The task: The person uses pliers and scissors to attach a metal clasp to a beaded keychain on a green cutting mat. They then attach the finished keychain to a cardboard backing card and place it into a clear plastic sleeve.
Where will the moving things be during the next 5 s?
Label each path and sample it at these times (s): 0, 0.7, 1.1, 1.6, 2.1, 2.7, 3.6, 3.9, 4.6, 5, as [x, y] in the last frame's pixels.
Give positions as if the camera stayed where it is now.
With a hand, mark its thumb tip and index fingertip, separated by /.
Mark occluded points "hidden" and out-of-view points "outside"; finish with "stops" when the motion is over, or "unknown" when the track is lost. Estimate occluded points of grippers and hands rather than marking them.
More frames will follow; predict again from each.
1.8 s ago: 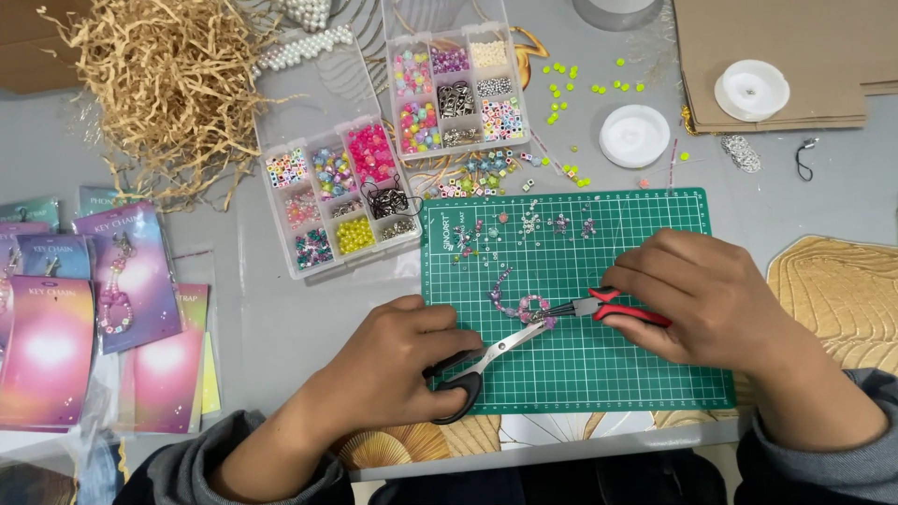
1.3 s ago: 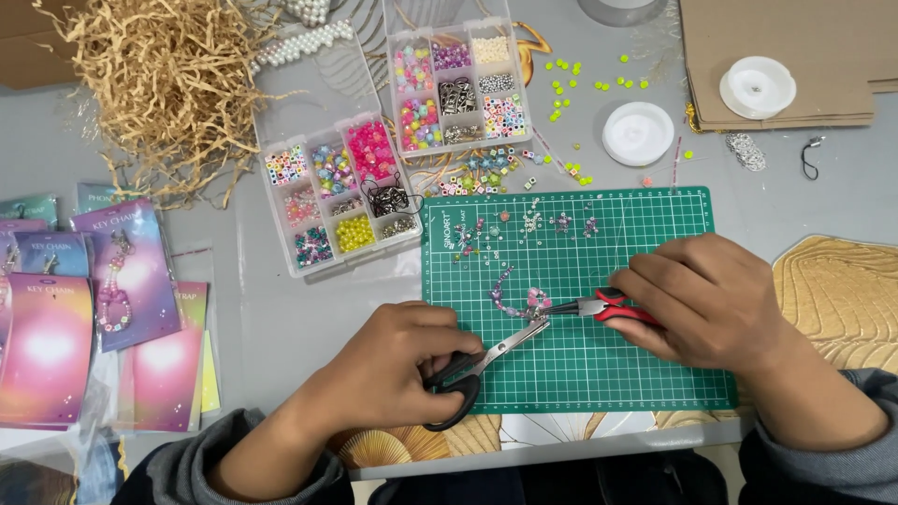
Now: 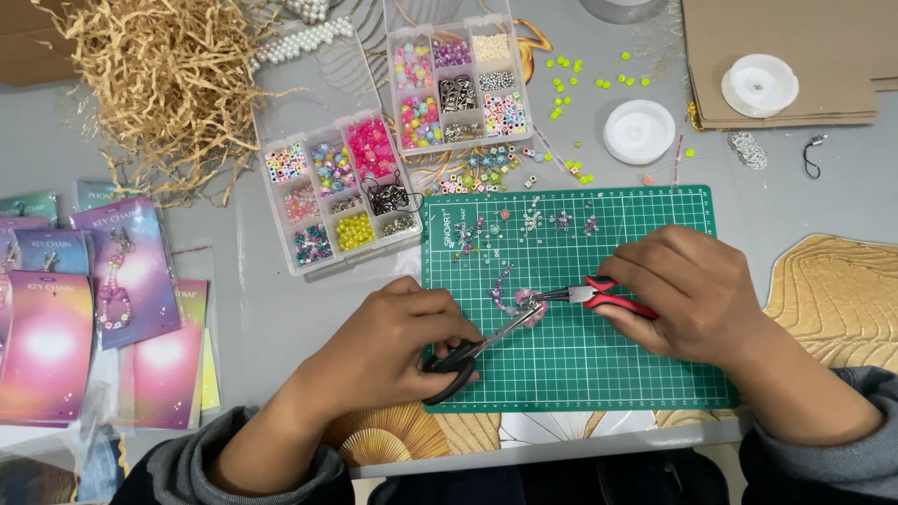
red-handled pliers: [596, 295] [600, 303] [589, 311] [621, 275] [624, 285] [626, 279] [627, 304] [622, 302] stops
pink and purple beaded keychain: [525, 304] [526, 303] [523, 311] [541, 291] [543, 305] [548, 301] [550, 316] [542, 315] [535, 303] [533, 304]
left hand: [480, 377]/[478, 350] [478, 424]/[488, 353] [473, 438]/[480, 364] [436, 327]/[467, 315] [431, 336]/[461, 351] [435, 343]/[458, 351] [568, 333]/[562, 314] [564, 329]/[558, 312] [555, 310]/[554, 296] [555, 310]/[551, 297]
right hand: [597, 302]/[602, 269] [604, 319]/[604, 277] [593, 323]/[592, 284] [627, 288]/[618, 263] [633, 298]/[616, 277] [635, 293]/[613, 275] [630, 321]/[626, 281] [627, 316]/[614, 275] [626, 316]/[624, 268] [618, 316]/[620, 271]

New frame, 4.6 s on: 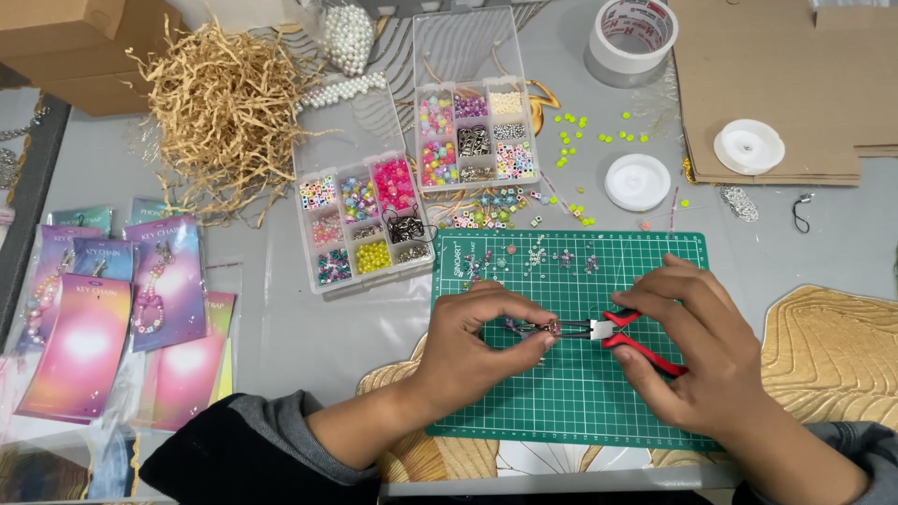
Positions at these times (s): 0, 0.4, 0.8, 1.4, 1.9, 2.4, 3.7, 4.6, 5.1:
red-handled pliers: [615, 331] [610, 333] [604, 337] [603, 340] [603, 344] [614, 358] [598, 381] [618, 350] [617, 348]
pink and purple beaded keychain: [536, 328] [534, 329] [531, 326] [535, 329] [538, 331] [542, 348] [521, 360] [558, 356] [561, 361]
left hand: [554, 335]/[553, 322] [554, 336]/[551, 323] [550, 334]/[549, 319] [552, 339]/[550, 318] [551, 340]/[549, 321] [549, 339]/[564, 334] [554, 382]/[548, 382] [555, 358]/[566, 355] [557, 363]/[563, 362]
right hand: [619, 344]/[618, 300] [612, 344]/[615, 303] [605, 347]/[610, 319] [607, 352]/[608, 330] [607, 351]/[592, 343] [620, 370]/[604, 344] [603, 384]/[582, 382] [620, 367]/[618, 316] [620, 364]/[616, 313]

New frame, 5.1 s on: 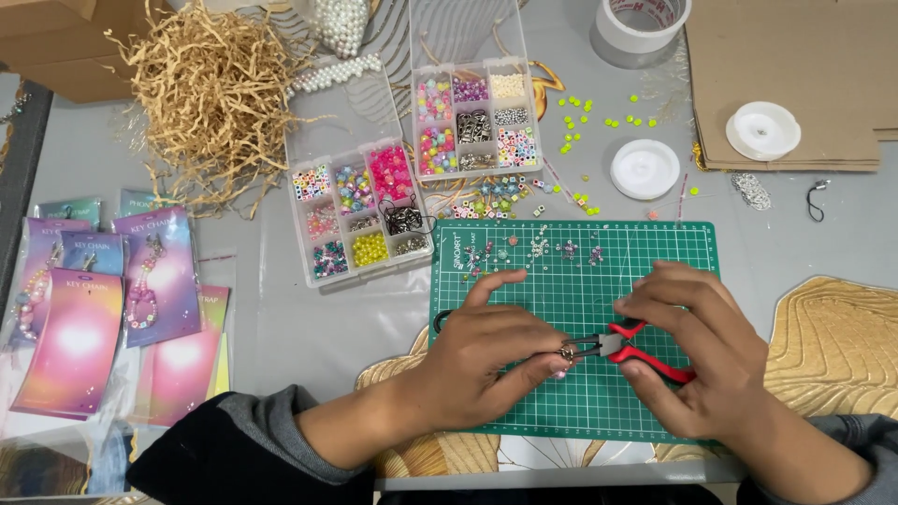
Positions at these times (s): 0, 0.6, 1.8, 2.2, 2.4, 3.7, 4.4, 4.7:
pink and purple beaded keychain: [564, 359] [561, 363] [556, 349] [551, 338] stops
left hand: [560, 362]/[567, 360] [561, 365]/[573, 369] [558, 345]/[564, 361] [550, 335]/[554, 359] stops
right hand: [626, 362]/[623, 308] [637, 362]/[612, 315] [630, 356]/[605, 311] [622, 341]/[619, 336] [632, 343]/[625, 340] [615, 356]/[605, 344] [615, 366]/[607, 349] [618, 370]/[605, 351]

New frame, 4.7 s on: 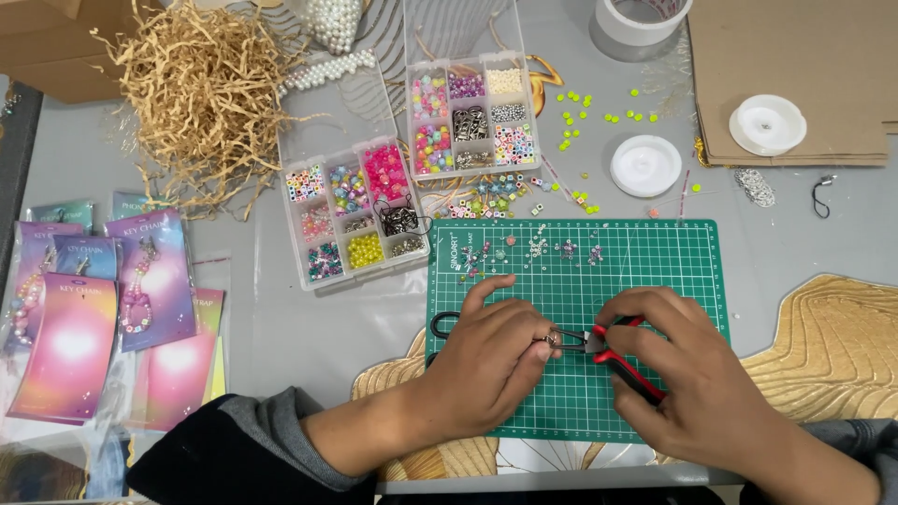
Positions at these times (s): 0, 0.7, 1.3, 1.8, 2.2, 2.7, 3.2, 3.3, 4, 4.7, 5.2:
red-handled pliers: [606, 348] [604, 346] [603, 346] [602, 345] [602, 343] [608, 347] [606, 352] [608, 356] [591, 365] [597, 366] [584, 382]
pink and purple beaded keychain: [549, 341] [548, 338] [548, 335] [548, 334] [547, 334] [545, 340] [535, 345] [529, 347] [537, 328] [534, 321] [519, 333]
left hand: [543, 345]/[552, 354] [544, 343]/[550, 352] [543, 343]/[549, 350] [542, 340]/[550, 349] [543, 335]/[551, 352] [544, 336]/[559, 351] [538, 325]/[550, 353] [534, 323]/[546, 351] [533, 322]/[559, 330] [548, 326]/[560, 315] [551, 351]/[540, 344]
right hand: [617, 372]/[603, 353] [603, 366]/[599, 346] [603, 367]/[597, 345] [604, 367]/[595, 347] [605, 367]/[600, 350] [611, 369]/[610, 351] [609, 380]/[608, 355] [618, 387]/[612, 358] [623, 371]/[577, 402] [623, 362]/[595, 409] [608, 386]/[587, 434]

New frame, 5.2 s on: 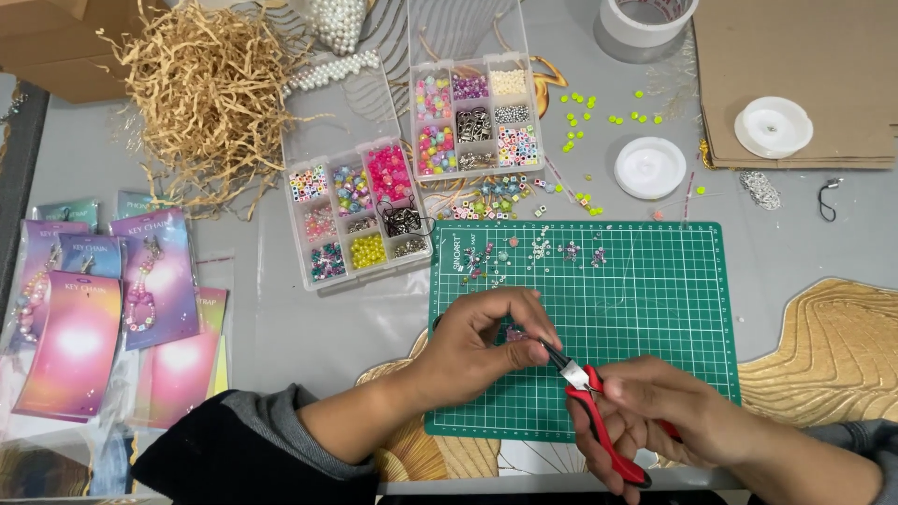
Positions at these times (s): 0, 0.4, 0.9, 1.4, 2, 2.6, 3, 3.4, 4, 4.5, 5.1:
red-handled pliers: [584, 386] [591, 376] [586, 375] [590, 377] [592, 376] [584, 372] [587, 370] [647, 320] [637, 321] [626, 330] [609, 361]
black-handled scissors: [438, 324] [438, 324] [438, 324] [438, 324] [438, 324] [438, 324] [438, 324] [490, 360] [488, 332] [478, 303] [484, 353]
pink and purple beaded keychain: [518, 335] [529, 332] [525, 331] [530, 342] [525, 334] [530, 334] [533, 332] [578, 288] [576, 292] [570, 296] [550, 326]
left hand: [550, 354]/[539, 347] [562, 353]/[550, 327] [549, 337]/[550, 334] [547, 360]/[557, 338] [549, 339]/[559, 336] [546, 334]/[556, 331] [550, 335]/[559, 326] [479, 340]/[482, 340] [453, 358]/[475, 320] [470, 361]/[482, 285] [452, 379]/[485, 339]
right hand: [608, 389]/[586, 438] [614, 383]/[582, 420] [608, 385]/[571, 416] [614, 384]/[583, 423] [616, 381]/[580, 419] [603, 380]/[576, 417] [608, 379]/[586, 422] [672, 334]/[631, 362] [660, 335]/[620, 363] [651, 341]/[612, 368] [635, 366]/[613, 407]

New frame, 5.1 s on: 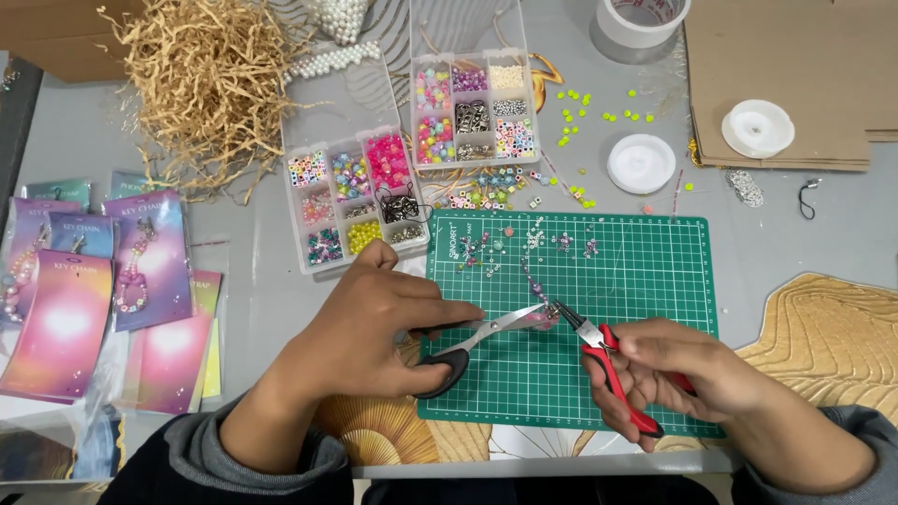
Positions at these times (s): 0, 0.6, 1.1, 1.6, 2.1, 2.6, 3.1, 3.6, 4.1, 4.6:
red-handled pliers: [599, 345] [596, 372] [588, 385] [580, 385] [580, 387] [579, 388] [575, 381] [575, 380] [573, 384] [573, 391]
black-handled scissors: [480, 332] [478, 358] [473, 375] [469, 374] [467, 373] [467, 370] [467, 361] [467, 362] [465, 370] [461, 372]
pink and purple beaded keychain: [543, 311] [537, 337] [531, 342] [526, 343] [524, 347] stops
left hand: [447, 360]/[480, 322] [444, 379]/[479, 340] [443, 393]/[468, 357] [439, 386]/[465, 358] [438, 373]/[464, 363] [435, 374]/[465, 362] [438, 365]/[465, 350] [439, 362]/[465, 353] [436, 369]/[462, 368] [436, 373]/[458, 374]
right hand: [624, 350]/[602, 390] [619, 370]/[609, 414] [604, 382]/[612, 428] [594, 380]/[609, 429] [592, 388]/[612, 434] [590, 389]/[607, 435] [588, 380]/[597, 427] [587, 381]/[597, 427] [586, 385]/[592, 430] [584, 400]/[607, 420]

